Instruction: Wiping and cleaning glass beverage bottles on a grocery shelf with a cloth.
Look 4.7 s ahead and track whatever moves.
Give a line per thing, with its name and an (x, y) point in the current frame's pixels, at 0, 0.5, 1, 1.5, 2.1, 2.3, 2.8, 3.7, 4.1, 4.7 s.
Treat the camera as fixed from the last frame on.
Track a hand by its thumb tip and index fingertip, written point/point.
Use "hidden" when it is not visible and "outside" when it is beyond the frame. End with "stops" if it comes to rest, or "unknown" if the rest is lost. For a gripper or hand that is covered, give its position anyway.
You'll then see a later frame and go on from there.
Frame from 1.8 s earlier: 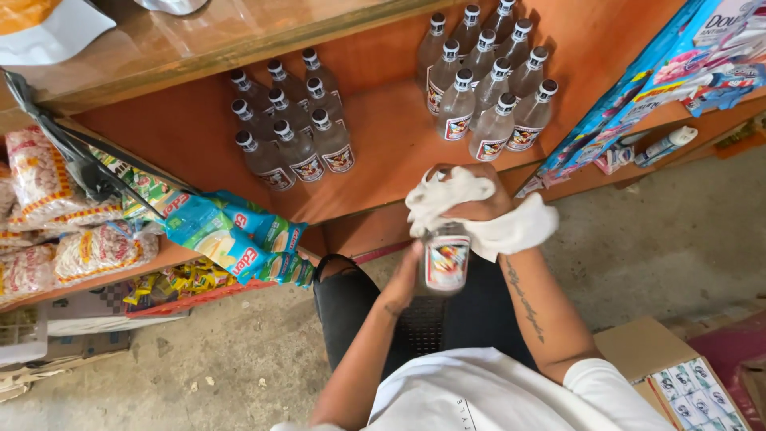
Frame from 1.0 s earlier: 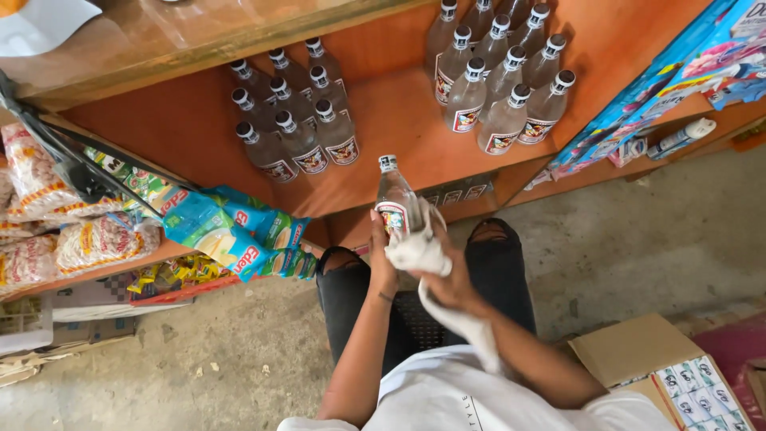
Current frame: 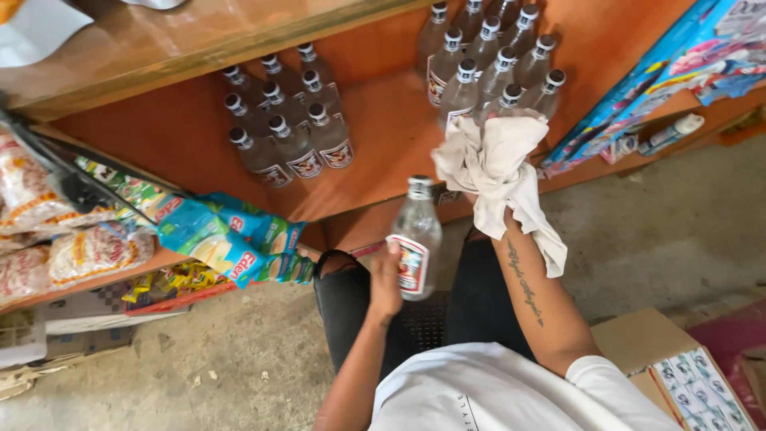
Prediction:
white cloth: (497, 170) (466, 209) (469, 204) (462, 220) (440, 273) (439, 264) (461, 220) (420, 231) (442, 294) (434, 229)
clear glass bottle with red label: (414, 243) (430, 242) (429, 249) (431, 259) (400, 202) (412, 198) (426, 234) (390, 206) (410, 223) (405, 236)
left hand: (393, 248)/(406, 252) (449, 257)/(413, 226) (439, 272)/(413, 233) (441, 267)/(434, 257) (378, 214)/(407, 210) (407, 235)/(397, 224) (395, 229)/(446, 232) (365, 209)/(387, 198) (375, 203)/(410, 200) (393, 215)/(413, 207)
right hand: (466, 178)/(460, 170) (449, 186)/(443, 171) (438, 191)/(437, 173) (447, 200)/(440, 180) (449, 221)/(435, 193) (438, 228)/(429, 194) (422, 209)/(412, 185) (400, 235)/(393, 202) (404, 274)/(398, 245) (408, 248)/(409, 213)

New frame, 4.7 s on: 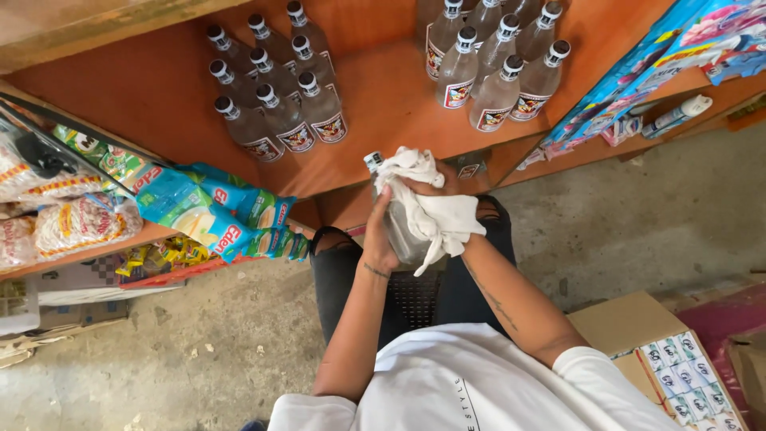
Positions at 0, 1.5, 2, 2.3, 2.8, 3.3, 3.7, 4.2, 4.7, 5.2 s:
white cloth: (427, 206) (437, 267) (406, 239) (411, 243) (406, 219) (443, 169) (488, 179) (530, 179) (430, 191) (383, 194)
clear glass bottle with red label: (397, 213) (409, 208) (388, 210) (394, 216) (381, 209) (383, 228) (372, 229) (370, 228) (385, 222) (401, 236)
left hand: (385, 191)/(406, 183) (385, 199)/(422, 199) (375, 205)/(409, 198) (371, 200)/(404, 190) (354, 199)/(394, 189) (361, 215)/(399, 205) (349, 212)/(377, 209) (352, 210)/(379, 213) (372, 205)/(389, 209) (380, 212)/(392, 208)
right hand: (400, 225)/(401, 189) (399, 272)/(392, 239) (387, 252)/(398, 207) (375, 239)/(375, 227) (394, 237)/(390, 215) (433, 164)/(425, 146) (456, 163)/(468, 170) (544, 154)/(550, 148) (455, 203)/(458, 179) (399, 203)/(392, 195)

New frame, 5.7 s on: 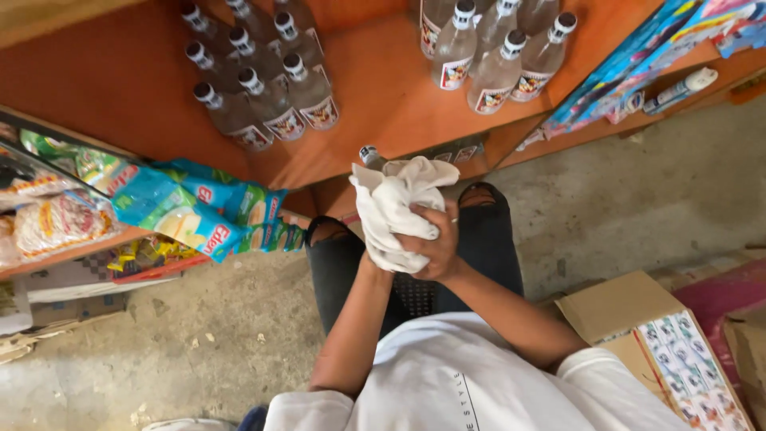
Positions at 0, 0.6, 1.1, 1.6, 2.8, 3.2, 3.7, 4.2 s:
white cloth: (395, 206) (426, 174) (438, 146) (447, 179) (451, 75) (430, 84) (429, 160) (428, 228)
clear glass bottle with red label: (385, 198) (390, 169) (421, 163) (378, 48) hidden (339, 35) stops
clear glass bottle with red label: (454, 50) (454, 50) (454, 50) (454, 50) (454, 50) (447, 63) (442, 145) (414, 229)
left hand: (365, 181)/(392, 169) (413, 182)/(379, 164) (450, 180)/(409, 145) (395, 50)/(363, 27) (407, 136)/(390, 104) (371, 168)/(350, 142) (352, 220)/(328, 197) (413, 240)/(396, 213)
right hand: (396, 259)/(394, 233) (434, 163)/(424, 151) (453, 126)/(418, 124) (460, 170)/(446, 169) (461, 69)/(481, 14) (434, 62)/(454, 22) (439, 129)/(442, 109) (422, 205)/(410, 181)

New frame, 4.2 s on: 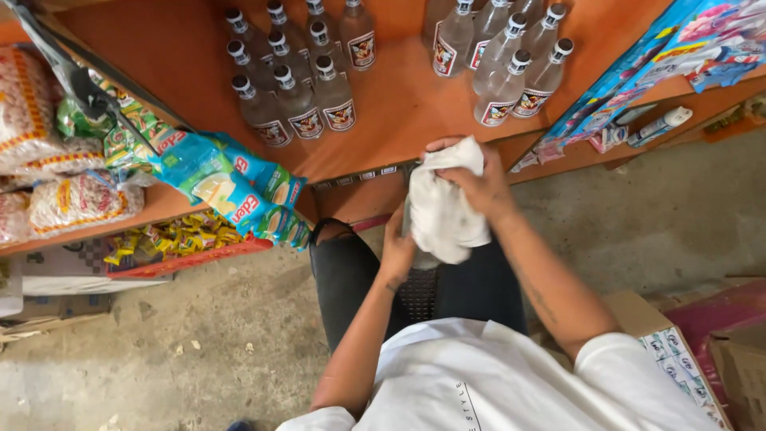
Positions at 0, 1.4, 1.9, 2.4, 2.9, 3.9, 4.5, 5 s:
white cloth: (446, 201) (452, 176) (453, 179) (455, 207) (434, 198) (462, 142) (437, 189) (438, 160)
clear glass bottle with red label: (426, 213) (433, 213) (448, 237) (427, 196) (426, 198) (447, 207) (413, 176) (435, 209)
left hand: (424, 225)/(408, 200) (457, 227)/(424, 206) (426, 224)/(466, 231) (448, 206)/(400, 199) (431, 211)/(389, 195) (441, 210)/(445, 209) (406, 188)/(398, 183) (413, 206)/(456, 208)
right hand: (442, 179)/(431, 156) (452, 183)/(448, 171) (469, 166)/(438, 164) (458, 192)/(445, 182) (430, 200)/(426, 192) (454, 151)/(452, 128) (427, 209)/(438, 179) (460, 153)/(422, 149)

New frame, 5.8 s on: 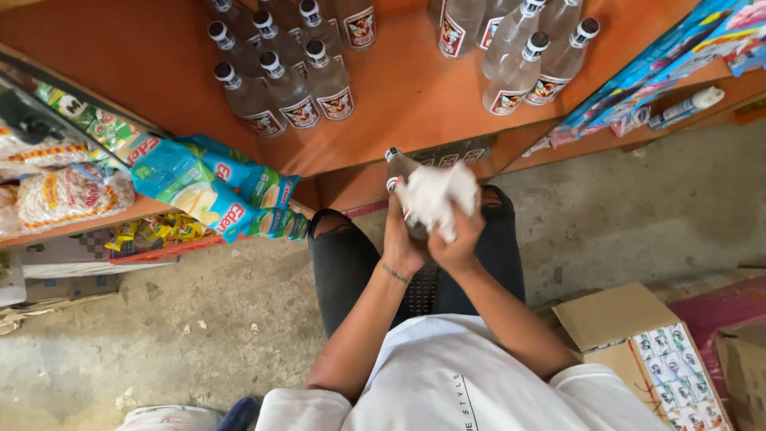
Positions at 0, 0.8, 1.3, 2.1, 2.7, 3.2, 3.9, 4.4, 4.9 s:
white cloth: (437, 196) (437, 181) (429, 192) (436, 177) (441, 153) (447, 149) (422, 200) (456, 176) (459, 198)
clear glass bottle with red label: (412, 192) (440, 227) (422, 225) (405, 192) (432, 210) (429, 191) (404, 169) (402, 97) (385, 59)
left hand: (397, 187)/(427, 184) (454, 256)/(425, 224) (436, 242)/(406, 209) (390, 190)/(412, 192) (408, 197)/(433, 201) (389, 185)/(407, 177) (385, 161)/(414, 156) (434, 113)/(395, 82) (405, 60)/(374, 22)
right hand: (428, 225)/(435, 205) (460, 179)/(453, 159) (411, 230)/(419, 193) (436, 206)/(426, 188) (438, 156)/(431, 134) (437, 174)/(420, 152) (405, 232)/(409, 202) (468, 151)/(465, 148) (465, 181)/(459, 182)

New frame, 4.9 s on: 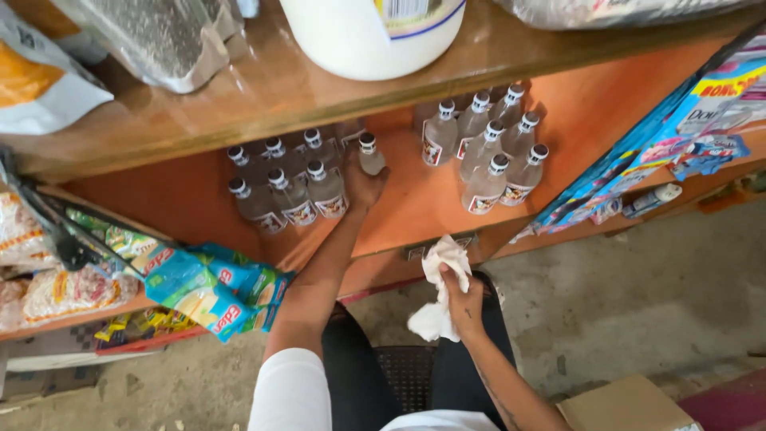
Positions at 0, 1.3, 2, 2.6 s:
white cloth: (440, 285) (444, 288) (445, 319) (421, 251)
clear glass bottle with red label: (371, 159) (352, 154) stops
clear glass bottle with red label: (439, 135) (439, 135) (447, 127) (415, 294)
left hand: (387, 164)/(359, 136) (355, 137)/(353, 114) (459, 151)/(431, 113) (439, 319)/(414, 270)
right hand: (445, 269)/(440, 269) (449, 274)/(444, 270) (448, 301)/(447, 306) (429, 276)/(423, 262)

